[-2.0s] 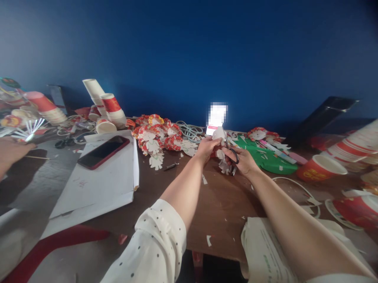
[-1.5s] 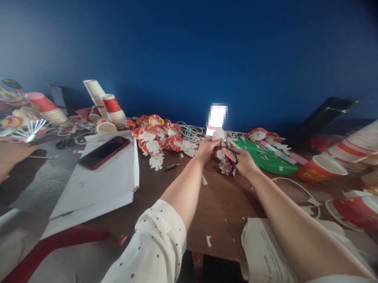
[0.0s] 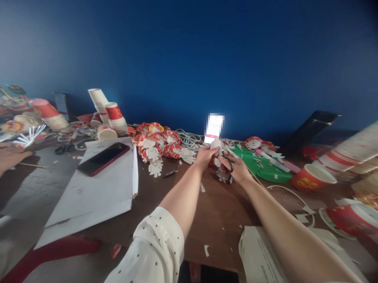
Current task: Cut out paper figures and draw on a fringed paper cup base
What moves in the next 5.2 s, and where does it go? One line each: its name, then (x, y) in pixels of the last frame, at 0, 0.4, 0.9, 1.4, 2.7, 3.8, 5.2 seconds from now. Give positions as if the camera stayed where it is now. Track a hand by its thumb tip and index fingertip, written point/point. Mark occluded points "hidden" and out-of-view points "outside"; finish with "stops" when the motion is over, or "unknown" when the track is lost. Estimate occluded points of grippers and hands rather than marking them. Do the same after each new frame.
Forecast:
black-handled scissors: (226, 159) (227, 159) (226, 159) (227, 158) (227, 159) (226, 157) (238, 153)
right hand: (219, 156)/(221, 165) (218, 156)/(222, 165) (218, 156)/(221, 165) (220, 155)/(223, 165) (220, 156)/(222, 165) (220, 155)/(223, 166) (227, 152)/(230, 146)

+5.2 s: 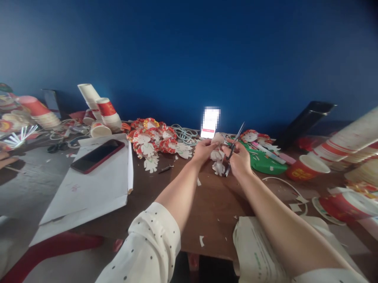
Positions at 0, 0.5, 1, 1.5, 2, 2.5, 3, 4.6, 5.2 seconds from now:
black-handled scissors: (233, 146) (236, 146) (232, 145) (233, 147) (235, 144) (221, 151) (217, 156) (221, 153) (222, 153)
small white paper cutout: (217, 140) (220, 141) (220, 141) (212, 141) (211, 142) (208, 140) (200, 137) (211, 139) (210, 140)
left hand: (219, 142)/(218, 143) (222, 146)/(219, 147) (222, 143)/(218, 148) (209, 137)/(210, 142) (212, 137)/(213, 141) (211, 137)/(209, 141) (201, 132)/(201, 137) (215, 139)/(211, 138) (214, 138)/(210, 137)
right hand: (222, 145)/(226, 139) (224, 144)/(229, 141) (221, 146)/(225, 143) (221, 146)/(226, 142) (223, 144)/(228, 140) (213, 150)/(216, 158) (209, 155)/(212, 164) (213, 149)/(216, 158) (214, 150)/(218, 160)

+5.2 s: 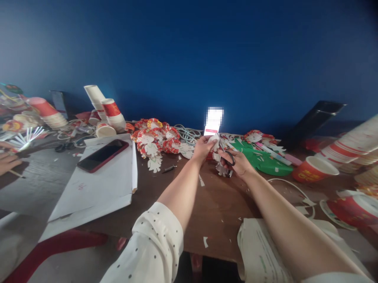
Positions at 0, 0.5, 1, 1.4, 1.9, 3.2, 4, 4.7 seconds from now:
black-handled scissors: (226, 153) (226, 153) (227, 153) (227, 153) (228, 153) (228, 152) (239, 147) (236, 148)
small white paper cutout: (214, 140) (213, 141) (215, 140) (215, 140) (215, 140) (203, 134) (224, 143) (225, 145)
left hand: (218, 139)/(214, 138) (220, 139)/(215, 139) (222, 143)/(218, 143) (222, 144)/(219, 144) (222, 143)/(218, 144) (207, 136)/(205, 137) (226, 148)/(222, 148) (227, 147)/(223, 150)
right hand: (218, 150)/(222, 160) (218, 150)/(221, 160) (218, 151)/(221, 159) (219, 152)/(221, 160) (220, 153)/(222, 160) (219, 152)/(220, 152) (229, 145)/(233, 142) (229, 149)/(231, 141)

